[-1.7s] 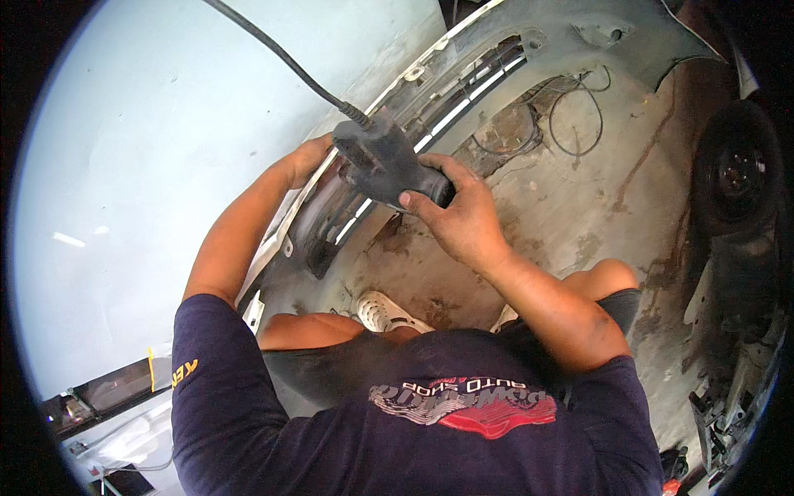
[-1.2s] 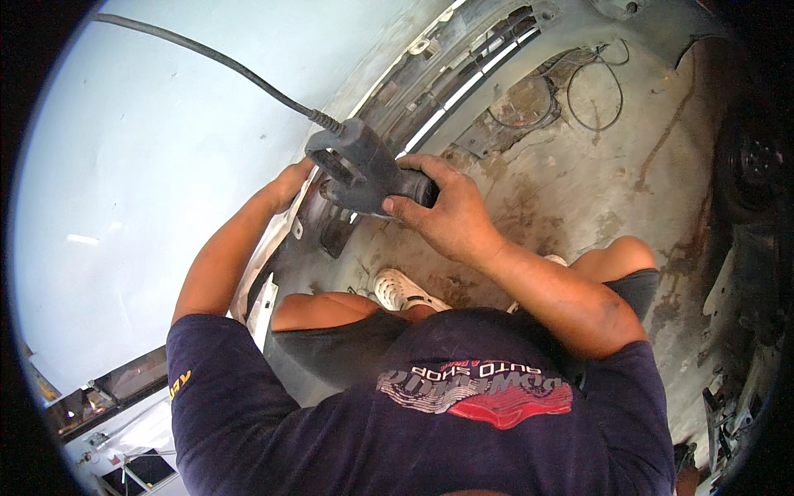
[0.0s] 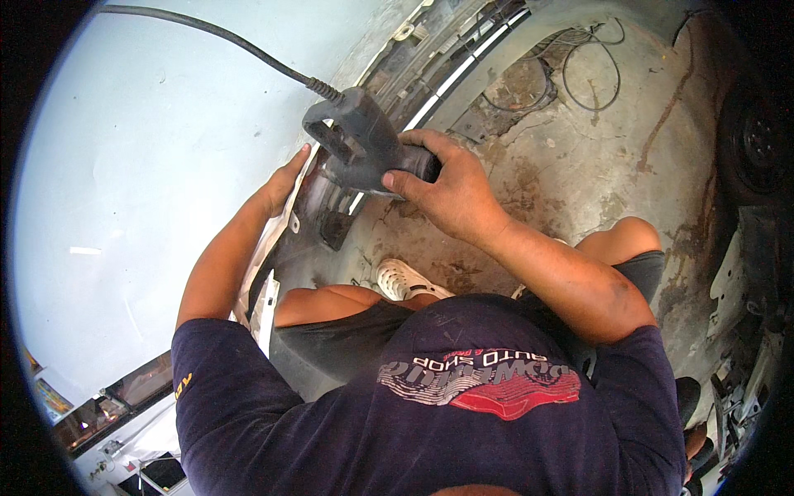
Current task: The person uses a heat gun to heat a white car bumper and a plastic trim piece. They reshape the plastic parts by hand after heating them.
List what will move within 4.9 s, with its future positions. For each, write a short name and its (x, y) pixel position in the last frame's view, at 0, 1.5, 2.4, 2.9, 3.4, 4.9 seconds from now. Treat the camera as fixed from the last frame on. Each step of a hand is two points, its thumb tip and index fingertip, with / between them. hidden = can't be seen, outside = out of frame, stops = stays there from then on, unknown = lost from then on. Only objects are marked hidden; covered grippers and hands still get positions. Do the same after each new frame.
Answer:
dark gray corded heat gun: (368, 149) (396, 111) (425, 76) (456, 49) (475, 36) (461, 30)
white plastic car bumper: (397, 87) (412, 68) (398, 108) (403, 89) (410, 86) (459, 29)
left hand: (309, 144)/(328, 162) (310, 138)/(326, 155) (339, 103)/(346, 120) (370, 67)/(384, 81) (378, 57)/(394, 72) (366, 42)/(383, 61)
right hand: (389, 182)/(404, 143) (413, 146)/(432, 114) (438, 112)/(463, 84) (462, 85)/(488, 63) (480, 67)/(506, 50) (464, 65)/(496, 38)

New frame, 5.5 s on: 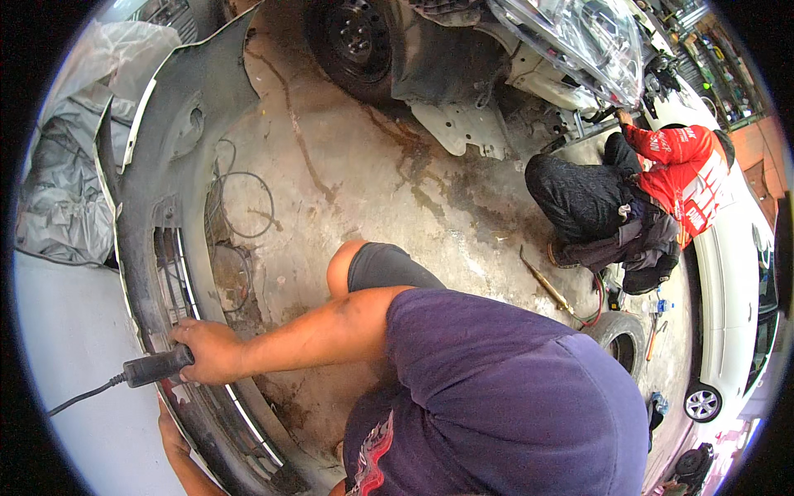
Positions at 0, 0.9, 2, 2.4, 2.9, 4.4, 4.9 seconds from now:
dark gray corded heat gun: (164, 363) (202, 412) (231, 468) (230, 469) (231, 469) (218, 446) (204, 404)
white plastic car bumper: (171, 316) (205, 408) (211, 409) (210, 408) (209, 408) (192, 400) (211, 426)
left hand: (156, 390)/(169, 382) (199, 444)/(209, 439) (240, 494)/(249, 491) (240, 495)/(250, 491) (239, 494)/(251, 493) (241, 494)/(252, 489) (243, 486)/(250, 480)
right hand: (190, 373)/(179, 337) (222, 417)/(208, 394) (254, 469)/(237, 446) (254, 471)/(237, 448) (256, 470)/(237, 446) (242, 448)/(226, 423) (207, 397)/(197, 379)

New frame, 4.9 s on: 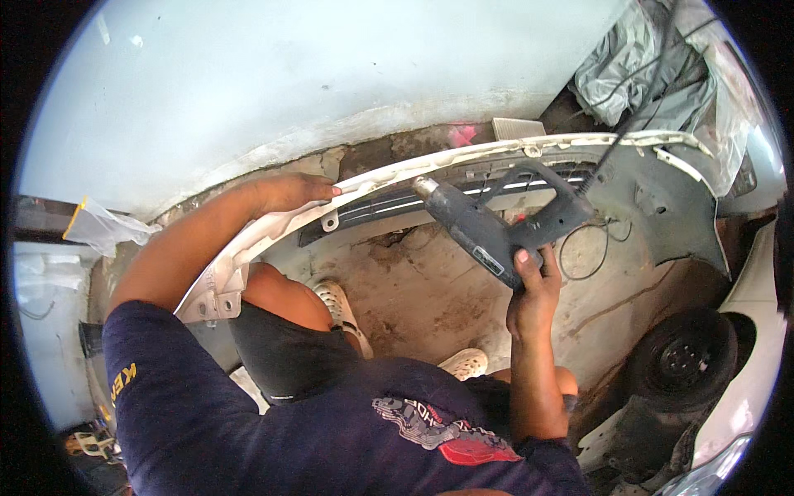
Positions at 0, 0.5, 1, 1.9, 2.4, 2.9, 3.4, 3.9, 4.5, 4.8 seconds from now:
dark gray corded heat gun: (499, 227) (507, 225) (567, 215) (591, 215) (603, 217) (603, 219) (564, 203) (528, 181) (540, 97) (426, 28)
white plastic car bumper: (422, 180) (419, 182) (446, 178) (458, 175) (450, 178) (454, 180) (481, 182) (481, 182) (566, 195) (551, 180)
left hand: (338, 192)/(333, 192) (343, 193)/(332, 187) (340, 194)/(332, 185) (339, 193)/(338, 189) (340, 192)/(334, 187) (336, 191)/(326, 179) (419, 160)/(418, 121) (563, 218)/(552, 198) (572, 100)/(559, 77) (439, 3)/(436, 0)
right hand: (520, 248)/(524, 228) (521, 248)/(529, 223) (578, 238)/(581, 230) (599, 240)/(603, 233) (607, 238)/(615, 234) (602, 240)/(619, 235) (564, 234)/(579, 227) (533, 224)/(559, 213) (521, 207)/(588, 192) (503, 207)/(558, 184)

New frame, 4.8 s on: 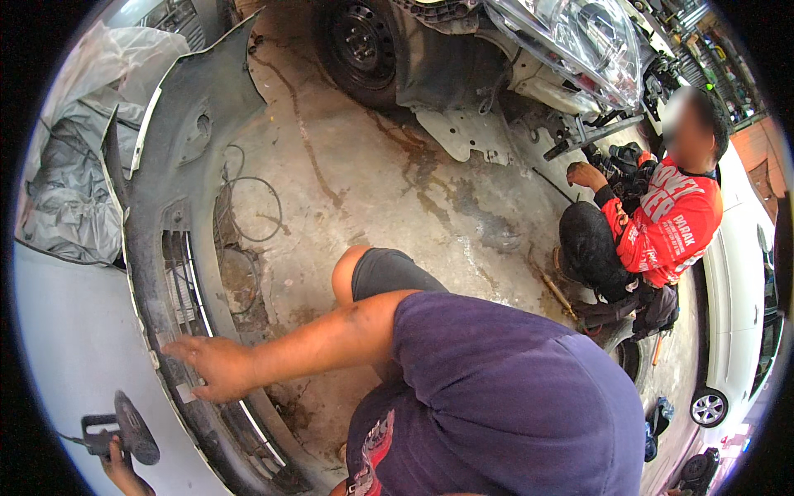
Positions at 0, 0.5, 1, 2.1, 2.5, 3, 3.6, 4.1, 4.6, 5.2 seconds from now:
dark gray corded heat gun: (122, 434) (173, 446) hidden hidden hidden hidden hidden hidden hidden hidden
white plastic car bumper: (174, 329) (176, 317) (179, 314) (220, 417) (218, 415) (220, 422) (228, 440) (228, 436) (219, 425) (234, 447)
left hand: (104, 435)/(102, 426) (159, 454)/(158, 453) (157, 451)/(155, 449) outside outside outside outside outside outside outside
right hand: (200, 395)/(167, 343) (209, 392)/(177, 349) (218, 395)/(192, 359) (222, 465)/(208, 447) (215, 471)/(205, 452) (225, 468)/(208, 452) (253, 483)/(232, 474) (238, 469)/(237, 467) (232, 466)/(233, 462) (239, 464)/(232, 466)

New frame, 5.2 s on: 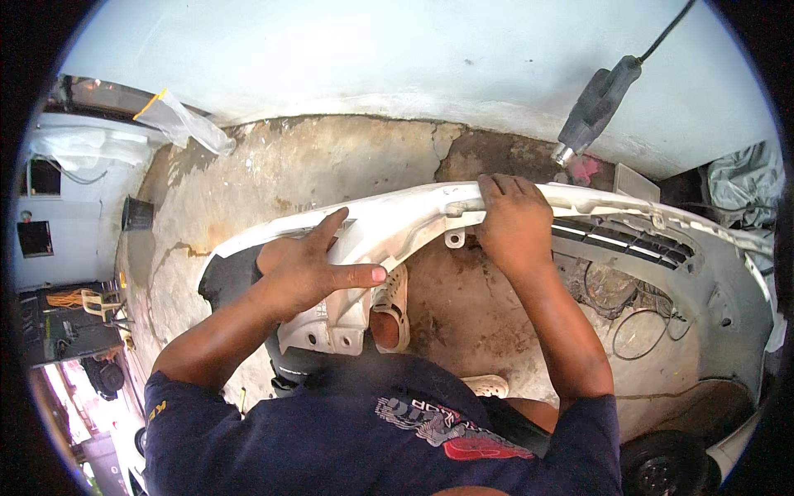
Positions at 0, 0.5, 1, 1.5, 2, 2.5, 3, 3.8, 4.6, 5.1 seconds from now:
dark gray corded heat gun: (595, 109) (595, 109) (595, 109) (595, 109) (595, 109) (595, 109) (595, 109) (595, 109) (595, 109) (619, 132)
white plastic car bumper: (509, 205) (473, 205) (462, 214) (464, 180) (465, 169) (427, 172) (437, 186) (430, 169) (434, 165) (418, 184)
left hand: (380, 276)/(334, 217) (351, 238)/(357, 239) (382, 242)/(365, 246) (397, 144)/(375, 175) (411, 144)/(388, 172) (311, 163)/(312, 159) (285, 258)/(299, 221) (287, 215)/(283, 203) (293, 185)/(284, 190) (295, 231)/(284, 222)
right hand: (489, 203)/(487, 179) (486, 249)/(476, 188) (483, 260)/(470, 186) (473, 194)/(463, 146) (473, 182)/(461, 142) (437, 190)/(416, 122) (406, 168)/(420, 216) (396, 147)/(406, 166) (417, 131)/(419, 173) (638, 140)/(643, 122)

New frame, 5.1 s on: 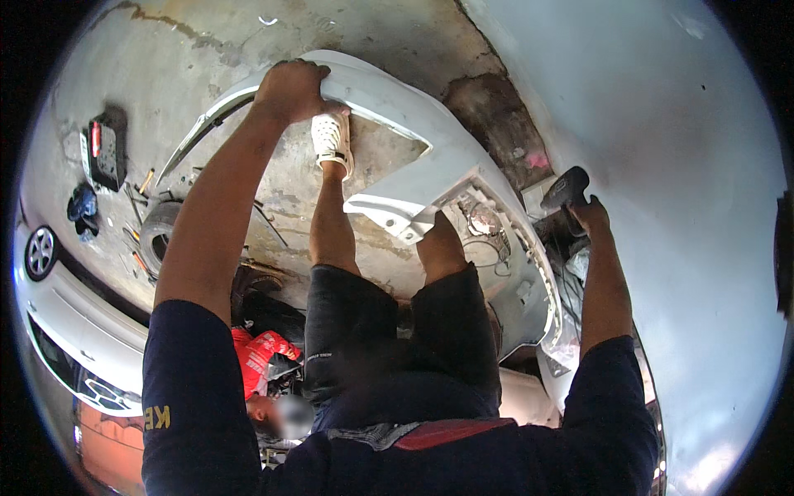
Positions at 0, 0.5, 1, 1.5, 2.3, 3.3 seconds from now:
dark gray corded heat gun: (567, 192) (546, 146) (458, 135) (449, 175) (493, 54) (477, 91)
left hand: (345, 115)/(321, 78) (316, 152)/(299, 114) (372, 330)/(338, 290) (380, 351)/(364, 340) (441, 341)/(445, 335) (439, 366)/(440, 359)
right hand: (568, 211)/(581, 205) (551, 159)/(546, 155) (493, 145)/(491, 130) (471, 102)/(477, 112) (526, 35)/(522, 44) (509, 65)/(509, 74)

